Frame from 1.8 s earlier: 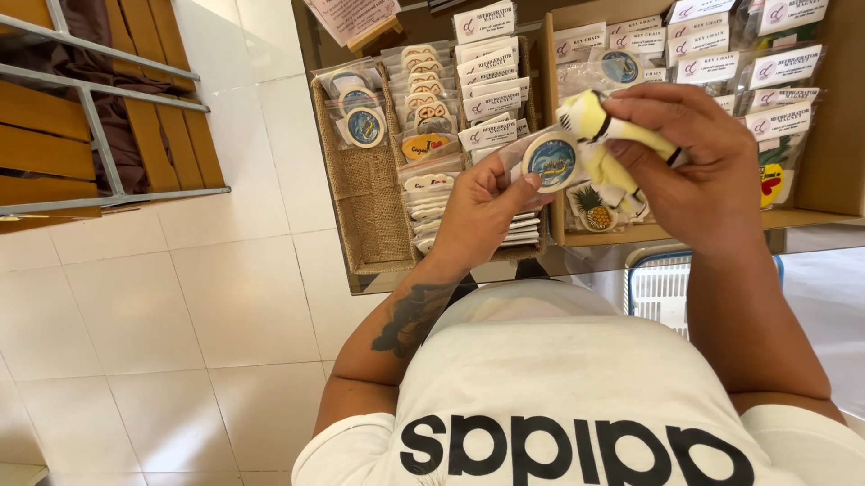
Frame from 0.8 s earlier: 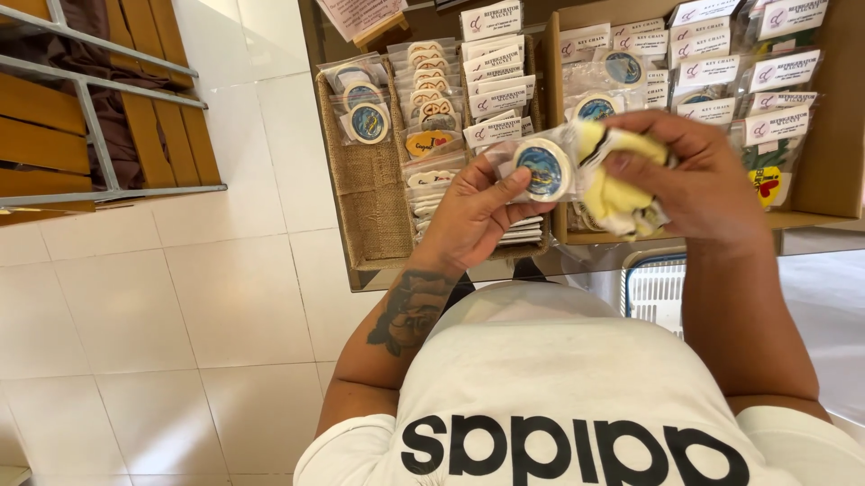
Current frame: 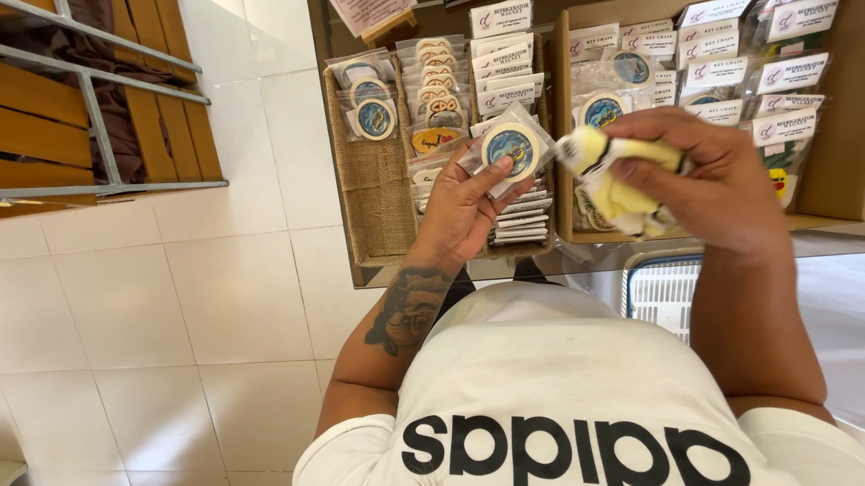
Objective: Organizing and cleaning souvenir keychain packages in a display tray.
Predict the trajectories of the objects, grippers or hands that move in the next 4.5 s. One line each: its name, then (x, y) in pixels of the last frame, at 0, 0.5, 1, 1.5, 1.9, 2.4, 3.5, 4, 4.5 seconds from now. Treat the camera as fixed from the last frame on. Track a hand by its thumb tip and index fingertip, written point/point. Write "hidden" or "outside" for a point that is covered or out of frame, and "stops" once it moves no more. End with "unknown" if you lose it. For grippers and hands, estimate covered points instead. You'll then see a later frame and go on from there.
yellow and white cloth: (619, 178) (575, 212) (459, 241) (391, 205) (380, 181) (390, 178) (377, 203) (464, 190) (677, 152)
bagged round blue souvenir: (510, 151) (468, 172) (411, 194) (367, 163) (366, 147) (376, 146) (370, 147) (362, 141) (362, 141)
left hand: (501, 166)/(497, 141) (454, 189)/(445, 153) (387, 201)/(377, 173) (326, 164)/(322, 148) (325, 143)/(320, 132) (332, 140)/(331, 134) (341, 154)/(332, 130) (400, 180)/(395, 151) (547, 179)/(556, 154)
right hand: (624, 172)/(614, 130) (571, 201)/(540, 162) (440, 241)/(418, 205) (379, 205)/(360, 173) (365, 181)/(353, 145) (375, 167)/(365, 141) (370, 195)/(357, 166) (466, 171)/(454, 143) (708, 130)/(706, 100)

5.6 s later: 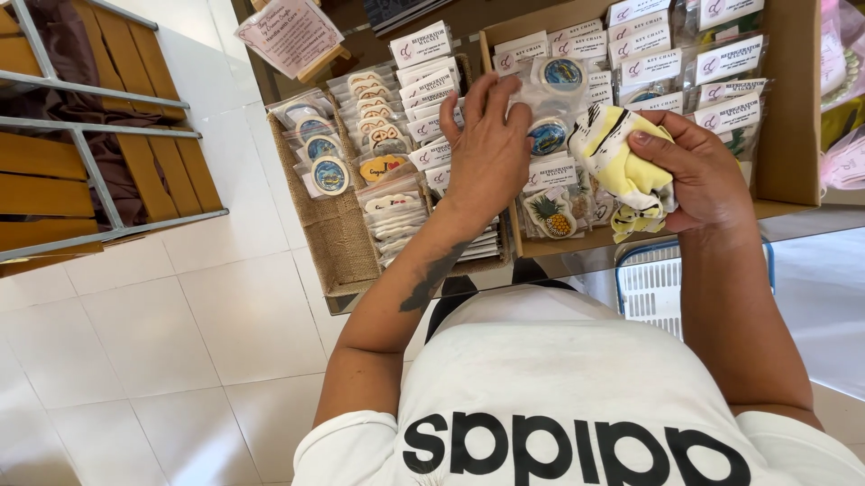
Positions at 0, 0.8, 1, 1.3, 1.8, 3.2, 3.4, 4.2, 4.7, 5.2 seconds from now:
yellow and white cloth: (624, 165) (620, 152) (607, 147) (610, 142) (620, 132) (501, 166) (431, 247) (349, 246) (340, 248) (326, 259)
bagged round blue souvenir: (546, 136) (546, 134) (553, 140) (555, 140) (560, 134) (422, 179) (359, 204) (311, 204) (308, 199) (296, 191)
left hand: (523, 141)/(521, 126) (528, 145)/(523, 136) (534, 152)/(530, 144) (538, 147)/(538, 143) (545, 129)/(538, 122) (402, 196)/(403, 173) (348, 218)/(343, 197) (327, 226)/(325, 212) (330, 225)/(327, 208) (318, 236)/(304, 214)
right hand: (639, 137)/(629, 119) (633, 130)/(616, 111) (584, 143)/(589, 127) (588, 145)/(591, 112) (608, 134)/(612, 128) (493, 164)/(490, 126) (420, 237)/(396, 203) (337, 243)/(327, 208) (323, 244)/(311, 211) (318, 256)/(304, 231)

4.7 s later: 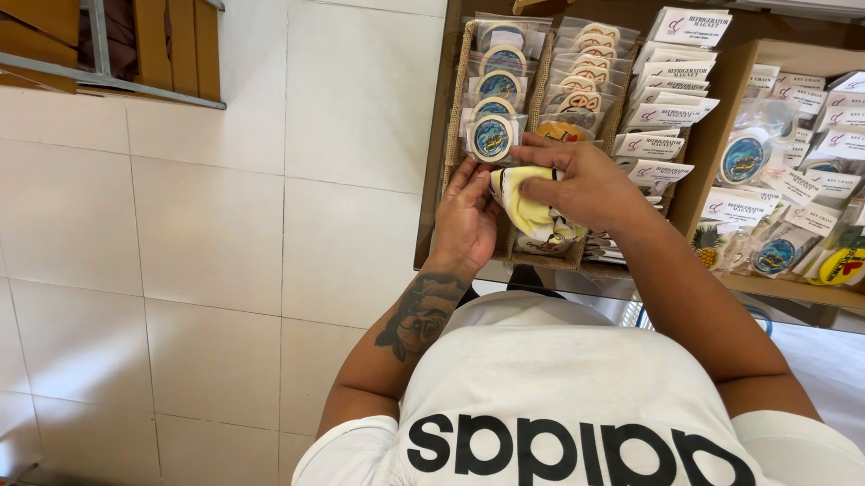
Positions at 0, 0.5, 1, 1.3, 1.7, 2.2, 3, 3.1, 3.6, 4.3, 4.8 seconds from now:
yellow and white cloth: (535, 205) (552, 213) (587, 213) (550, 192) (546, 197) (561, 195) (597, 175) (623, 168) outside outside outside
bagged round blue souvenir: (491, 138) (484, 124) (482, 124) (492, 127) (493, 131) (494, 153) (479, 151) stops
bagged round blue souvenir: (742, 158) (742, 158) (742, 158) (742, 158) (742, 158) (742, 158) (742, 158) (742, 158) (742, 158) (832, 146) (758, 168)
left hand: (486, 174)/(477, 154) (489, 182)/(474, 152) (487, 164)/(491, 135) (479, 148)/(492, 103) (476, 151)/(491, 109) (485, 172)/(491, 127) (595, 175)/(589, 105) (622, 166)/(607, 101) (774, 133)/(810, 89) (856, 131)/(857, 125) (783, 152)/(784, 123)
right hand: (520, 195)/(510, 152) (548, 207)/(531, 173) (585, 199)/(562, 171) (542, 183)/(525, 162) (534, 188)/(519, 167) (560, 180)/(540, 157) (588, 199)/(603, 153) (613, 189)/(639, 138) outside outside outside

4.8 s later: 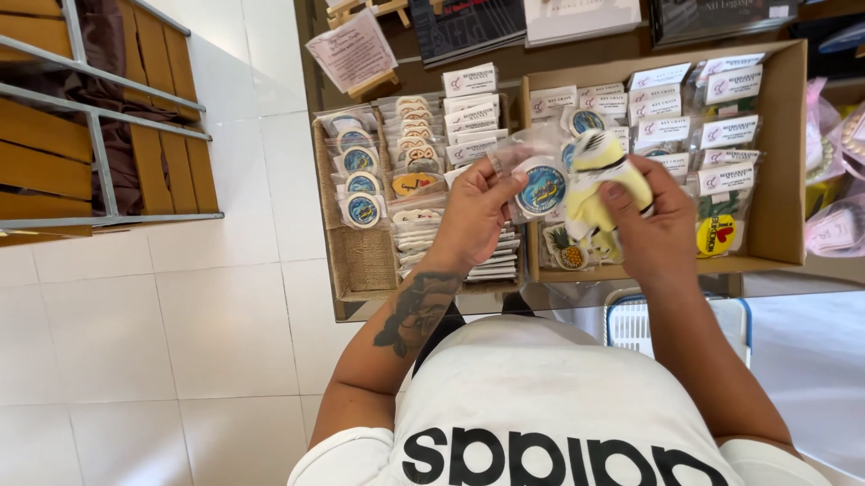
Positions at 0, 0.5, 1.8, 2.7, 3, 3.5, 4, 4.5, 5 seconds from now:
yellow and white cloth: (601, 182) (532, 209) (418, 286) (356, 282) (354, 283) (408, 270) (602, 225) (629, 209) (642, 217)
bagged round blue souvenir: (541, 189) (507, 209) (398, 231) (362, 245) stops
bagged round blue souvenir: (585, 124) (585, 124) (585, 124) (585, 124) (585, 124) (585, 124) (585, 124) (585, 124) (578, 155)
left hand: (525, 177)/(523, 154) (497, 194)/(497, 169) (374, 237)/(361, 212) (319, 242)/(321, 230) (316, 243)/(309, 224) (368, 234)/(370, 220) (545, 182)/(554, 164) (551, 142)/(555, 131) (558, 155)/(571, 135)
right hand: (611, 182)/(616, 163) (523, 222)/(532, 188) (406, 287)/(393, 254) (346, 278)/(340, 261) (348, 277)/(341, 260) (397, 261)/(392, 241) (605, 217)/(599, 192) (629, 201)/(619, 178) (640, 206)/(627, 180)

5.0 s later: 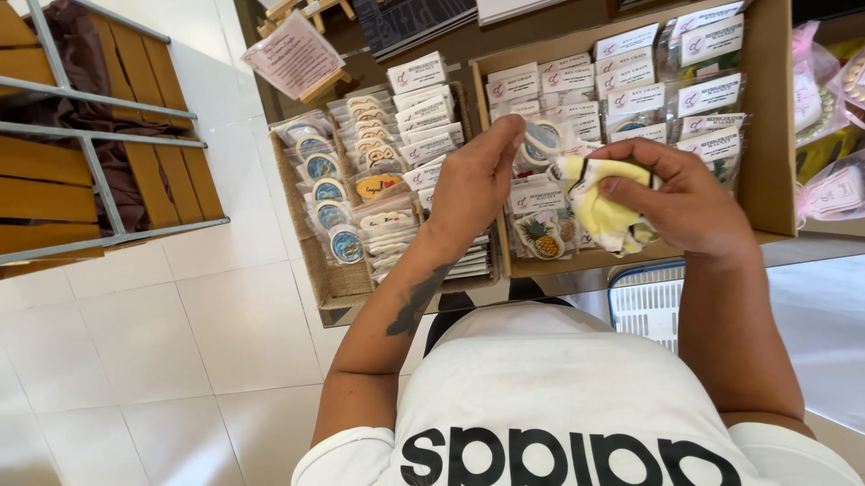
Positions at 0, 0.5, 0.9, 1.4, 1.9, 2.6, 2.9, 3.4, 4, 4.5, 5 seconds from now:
yellow and white cloth: (611, 203) (577, 217) (528, 189) (434, 220) (333, 262) (332, 259) (360, 255) (475, 242) (555, 201) (575, 188) (579, 189)
bagged round blue souvenir: (542, 139) (507, 178) (478, 199) (399, 237) (311, 277) (330, 277) (332, 275) stops
left hand: (512, 147)/(521, 125) (461, 190)/(465, 174) (446, 229)/(403, 158) (364, 263)/(316, 196) (281, 287)/(275, 249) (305, 281)/(302, 251) (301, 268)/(293, 236) (433, 226)/(438, 198) (506, 165)/(496, 133) (507, 152)/(508, 137) (499, 144)/(509, 134)
right hand: (608, 191)/(593, 163) (581, 204)/(565, 173) (525, 191)/(521, 164) (440, 224)/(412, 209) (319, 270)/(311, 251) (322, 264)/(309, 243) (352, 261)/(341, 239) (463, 228)/(455, 207) (550, 191)/(553, 158) (572, 175)/(572, 152) (583, 177)/(580, 151)

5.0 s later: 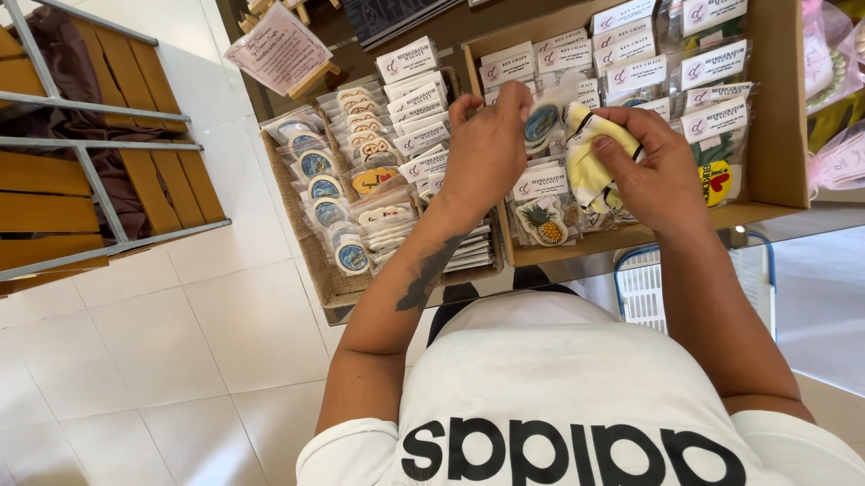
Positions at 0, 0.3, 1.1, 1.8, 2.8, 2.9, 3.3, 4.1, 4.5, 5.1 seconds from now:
yellow and white cloth: (597, 159) (606, 150) (523, 168) (527, 172) (405, 216) (391, 220) (378, 232) (446, 225) (558, 180) (568, 160)
bagged round blue souvenir: (541, 126) (537, 108) (505, 145) (477, 179) (341, 250) (330, 260) (352, 275) stops
left hand: (510, 118)/(521, 105) (501, 107)/(515, 75) (502, 184)/(489, 128) (478, 187)/(458, 141) (335, 251)/(335, 229) (324, 258)/(329, 240) (336, 272)/(350, 259) (395, 214)/(401, 203) (501, 142)/(499, 120) (513, 114)/(510, 110)
right hand: (601, 146)/(596, 119) (613, 134)/(616, 101) (521, 181)/(506, 157) (510, 163)/(512, 148) (390, 221)/(388, 208) (379, 225)/(374, 213) (363, 234)/(359, 223) (430, 223)/(429, 212) (553, 166)/(544, 158) (567, 155)/(554, 144)

